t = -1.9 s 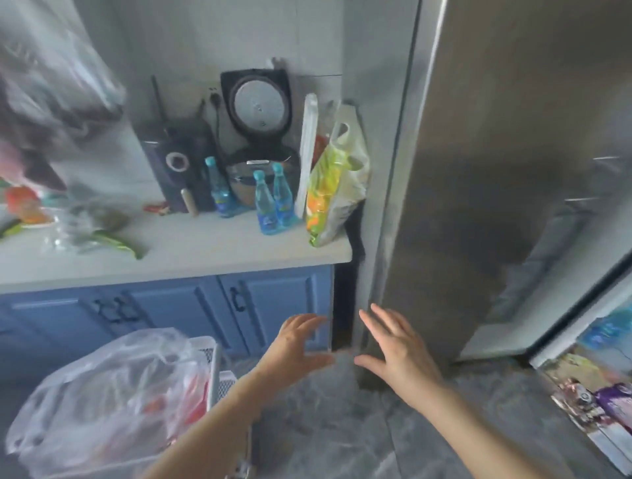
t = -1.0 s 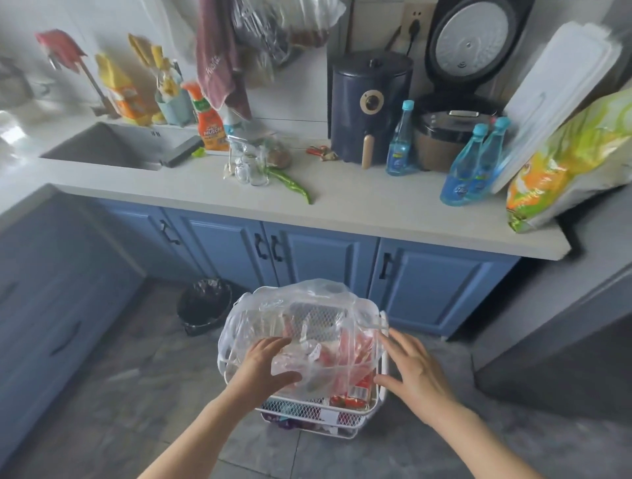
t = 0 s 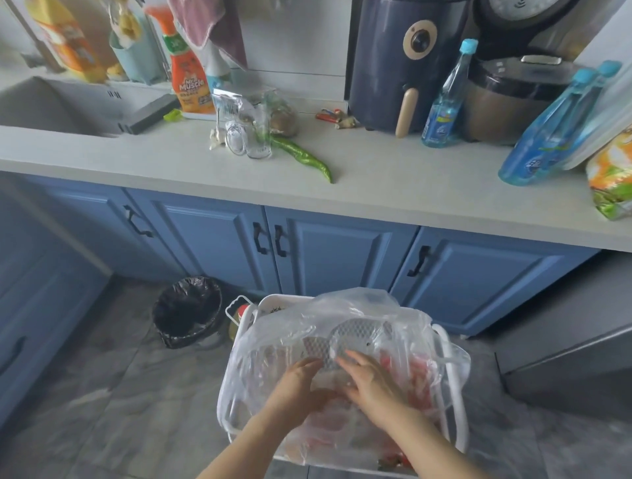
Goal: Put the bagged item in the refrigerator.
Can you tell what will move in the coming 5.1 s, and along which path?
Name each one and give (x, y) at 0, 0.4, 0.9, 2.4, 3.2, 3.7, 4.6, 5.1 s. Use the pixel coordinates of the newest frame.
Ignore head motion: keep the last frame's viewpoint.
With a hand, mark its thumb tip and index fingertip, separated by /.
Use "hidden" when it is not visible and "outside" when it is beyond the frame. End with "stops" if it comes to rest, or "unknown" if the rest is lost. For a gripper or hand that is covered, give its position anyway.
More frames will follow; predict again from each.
small knotted plastic bag of red produce: (328, 397) (334, 415) (335, 392) (410, 397) hidden hidden outside outside
left hand: (331, 389)/(322, 357) (342, 465)/(311, 378) (330, 412)/(323, 368) (425, 470)/(438, 368) unknown
right hand: (340, 384)/(335, 349) (350, 441)/(346, 380) (357, 395)/(352, 360) (427, 419)/(433, 363) unknown

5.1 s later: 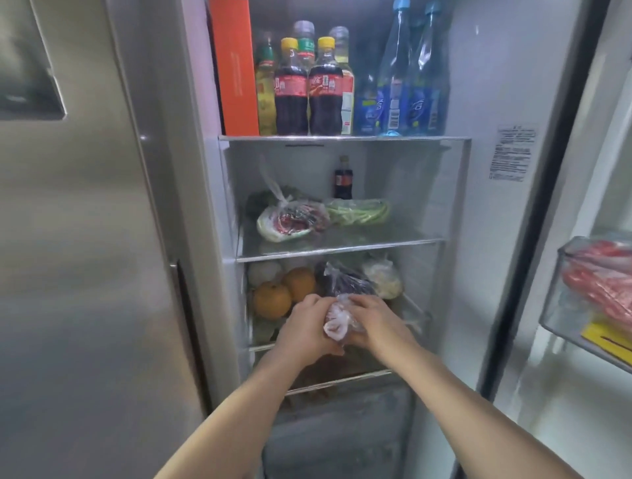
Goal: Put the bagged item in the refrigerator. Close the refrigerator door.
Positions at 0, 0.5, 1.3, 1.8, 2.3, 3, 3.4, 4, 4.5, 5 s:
small knotted plastic bag of red produce: (340, 318) (316, 321) (312, 312) (325, 307) (312, 311) stops
steel refrigerator door with shelves: (583, 286) (583, 286) (583, 286) (583, 286) (583, 286) (583, 286) (583, 286) (583, 286) (583, 286) outside
left hand: (345, 354)/(340, 303) (324, 336)/(314, 302) (319, 317)/(304, 282) (324, 318)/(309, 280) (362, 380)/(346, 330) outside outside unknown
right hand: (334, 338)/(336, 304) (313, 329)/(315, 311) (314, 320)/(320, 288) (327, 324)/(337, 290) (360, 389)/(378, 345) outside outside unknown

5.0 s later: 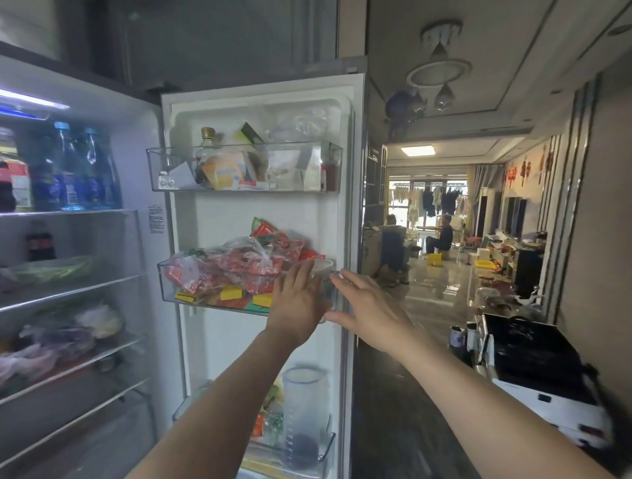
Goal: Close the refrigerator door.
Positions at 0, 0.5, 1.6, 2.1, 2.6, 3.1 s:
steel refrigerator door with shelves: (259, 296) (252, 303) (135, 313) (92, 274) (100, 245) (106, 245)
left hand: (327, 297)/(320, 266) (300, 311)/(294, 289) (75, 361)/(80, 294) outside outside outside
right hand: (323, 310)/(332, 268) (332, 314)/(341, 269) (49, 391)/(103, 321) outside outside outside

